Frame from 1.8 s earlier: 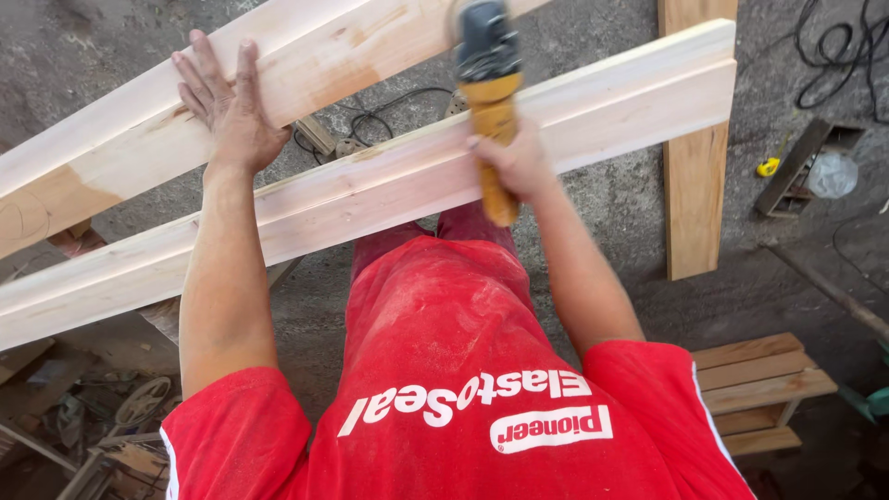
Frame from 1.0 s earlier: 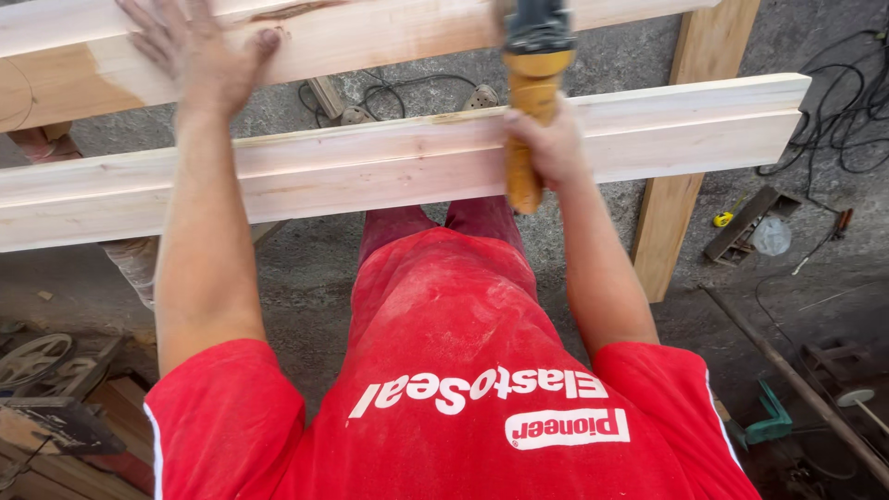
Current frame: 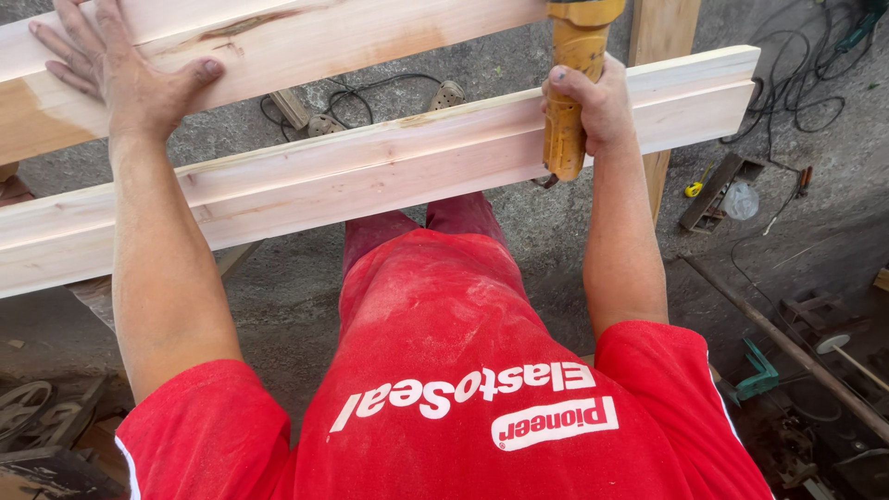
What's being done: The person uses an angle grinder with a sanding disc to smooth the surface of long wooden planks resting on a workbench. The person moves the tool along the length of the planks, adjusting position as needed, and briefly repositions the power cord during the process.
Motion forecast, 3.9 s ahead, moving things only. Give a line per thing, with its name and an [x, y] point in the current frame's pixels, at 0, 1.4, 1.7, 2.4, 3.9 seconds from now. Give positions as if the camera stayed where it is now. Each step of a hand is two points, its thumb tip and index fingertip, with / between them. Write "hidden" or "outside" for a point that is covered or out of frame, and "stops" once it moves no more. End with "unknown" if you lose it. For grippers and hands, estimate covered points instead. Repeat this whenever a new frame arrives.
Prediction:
yellow angle grinder: [576, 56] [391, 117] [491, 92] [530, 104] [436, 104]
right hand: [556, 73]/[558, 63] [392, 163]/[396, 136] [475, 129]/[478, 115] [512, 138]/[514, 116] [439, 146]/[447, 114]

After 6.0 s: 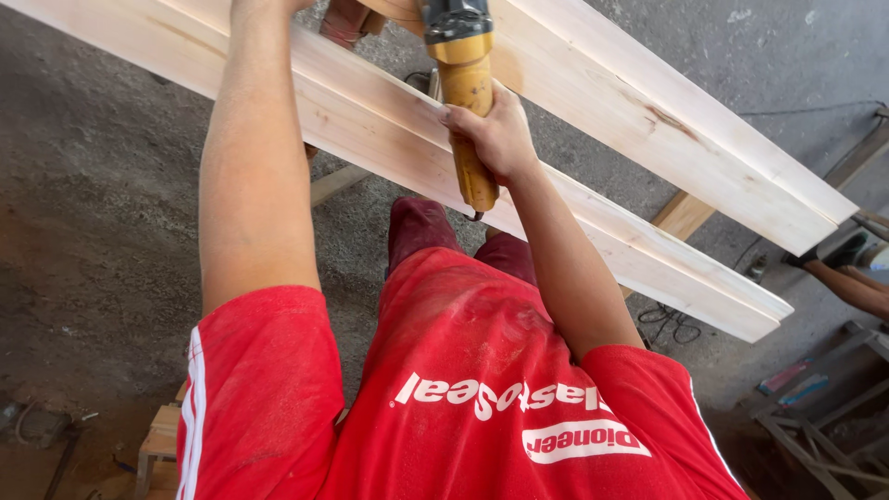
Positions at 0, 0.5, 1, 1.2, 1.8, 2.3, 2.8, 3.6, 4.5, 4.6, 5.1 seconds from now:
yellow angle grinder: [464, 76] [555, 150] [496, 127] [539, 158] [459, 85] [465, 90] [441, 41] [428, 45] [488, 105] [489, 101] [556, 133]
right hand: [446, 114]/[458, 102] [529, 175]/[533, 160] [477, 161]/[487, 146] [519, 185]/[524, 174] [443, 130]/[451, 105] [444, 134]/[451, 121] [432, 94]/[435, 75] [415, 87]/[422, 73] [474, 141]/[480, 123] [473, 140]/[481, 121] [529, 164]/[531, 149]

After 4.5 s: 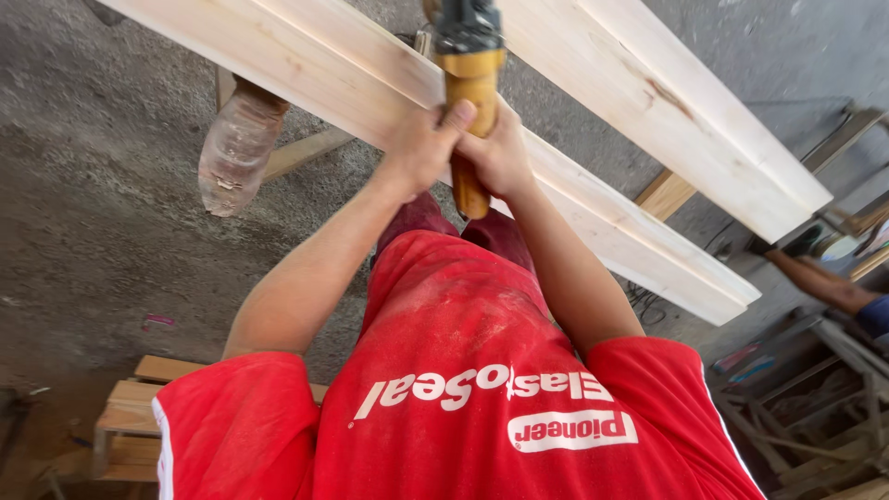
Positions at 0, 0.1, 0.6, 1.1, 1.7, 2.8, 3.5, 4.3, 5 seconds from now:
yellow angle grinder: [469, 90] [471, 87] [539, 126] [410, 28] [434, 31] [408, 36] [399, 32] [527, 112] [493, 110]
left hand: [471, 106]/[471, 124] [467, 107]/[469, 125] [535, 143]/[521, 151] [400, 35]/[433, 67] [434, 51]/[457, 94] [405, 47]/[430, 91] [389, 51]/[424, 82] [532, 126]/[514, 134] [495, 128]/[491, 139]
right hand: [454, 130]/[460, 109] [452, 129]/[461, 108] [511, 157]/[512, 141] [392, 69]/[405, 55] [417, 82]/[418, 60] [387, 79]/[400, 60] [378, 80]/[387, 61] [503, 145]/[502, 119] [479, 155]/[484, 120]

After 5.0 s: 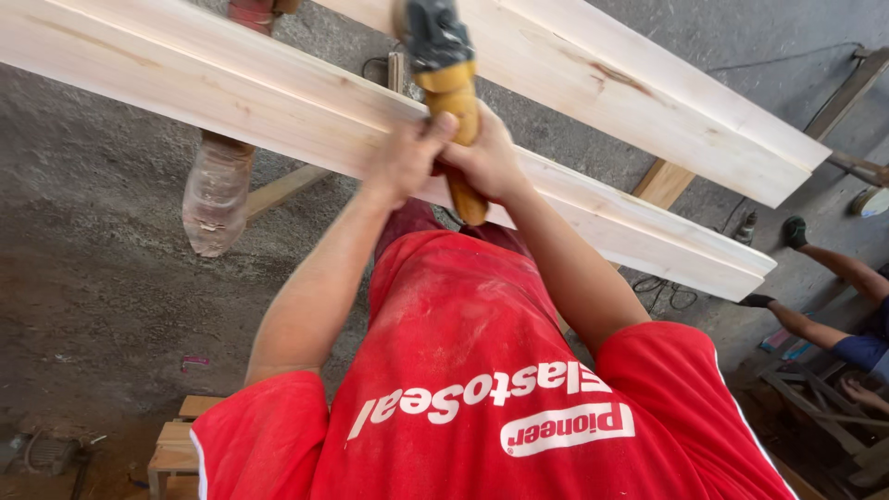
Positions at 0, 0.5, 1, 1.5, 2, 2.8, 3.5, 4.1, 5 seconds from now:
yellow angle grinder: [449, 100] [590, 149] [607, 146] [633, 153] [763, 235] [775, 362] [731, 321] [726, 264] [722, 229]
black power cord: [451, 218] [451, 218] [485, 246] [521, 276] [509, 242] [500, 271] [517, 333] [435, 329] [428, 369]
left hand: [448, 115]/[456, 130] [591, 165]/[571, 175] [564, 272]/[579, 259] [520, 295]/[528, 262] [358, 203]/[349, 203] [256, 211]/[255, 210] [486, 226]/[480, 207] [275, 340]/[272, 307] [422, 281]/[422, 273]
right hand: [438, 143]/[443, 111] [569, 177]/[569, 158] [586, 191]/[576, 164] [632, 185]/[602, 149] [786, 256]/[744, 222] [830, 363]/[808, 340] [754, 337]/[723, 315] [749, 275]/[715, 261] [746, 238]/[712, 226]

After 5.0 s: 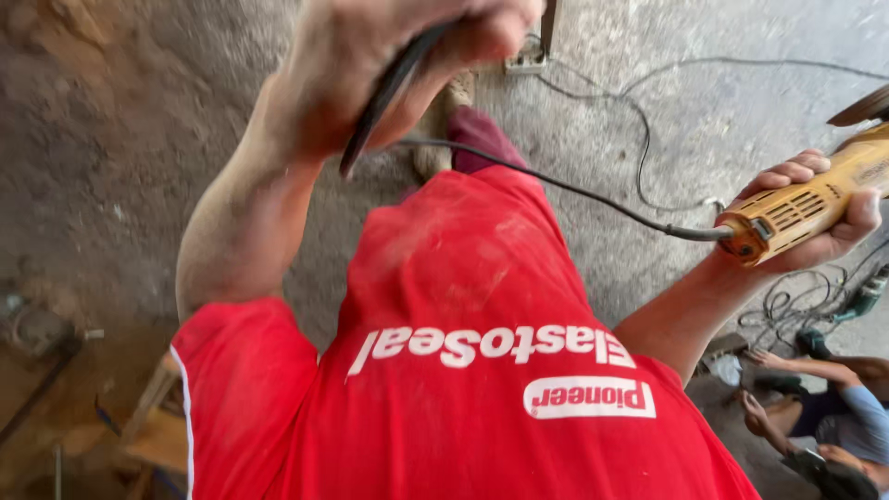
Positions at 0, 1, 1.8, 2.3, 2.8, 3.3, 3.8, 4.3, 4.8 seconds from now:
yellow angle grinder: [827, 194] [747, 199] [662, 132] [645, 140] [582, 105] [654, 184] [638, 132] [684, 216] [652, 180]
black power cord: [493, 157] [550, 112] [852, 206] stops
left hand: [503, 49]/[503, 44] [439, 68]/[473, 51] [547, 204]/[583, 211] [539, 203]/[568, 206] outside outside outside outside outside
right hand: [858, 206]/[812, 191] [786, 208]/[793, 170] [630, 154]/[629, 122] [615, 156]/[620, 128] [550, 134]/[565, 112] [627, 191]/[634, 181] [616, 144]/[620, 139] [680, 210]/[671, 206] [636, 188]/[637, 178]

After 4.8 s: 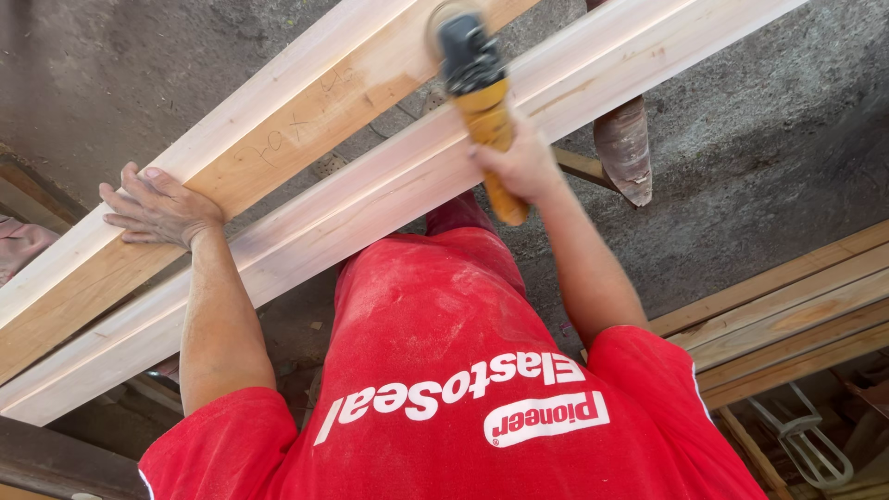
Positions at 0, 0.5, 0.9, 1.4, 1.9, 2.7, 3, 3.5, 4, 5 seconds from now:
yellow angle grinder: [483, 111] [509, 115] [449, 140] [571, 69] [526, 65] [424, 115] [537, 47] [512, 102] [584, 64] [469, 101]
left hand: [148, 171]/[135, 167] [161, 168]/[146, 162] [160, 164]/[143, 159] [158, 172]/[146, 167] [159, 166]/[145, 162] [161, 178]/[145, 173] [160, 183]/[145, 179] [166, 185]/[153, 179] [172, 185]/[154, 180] [209, 208]/[189, 207]
right hand: [473, 151]/[479, 124] [492, 152]/[500, 121] [445, 178]/[456, 148] [545, 95]/[549, 74] [510, 101]/[511, 77] [429, 158]/[434, 126] [521, 89]/[522, 66] [499, 140]/[502, 110] [565, 108]/[567, 86] [465, 152]/[465, 127]

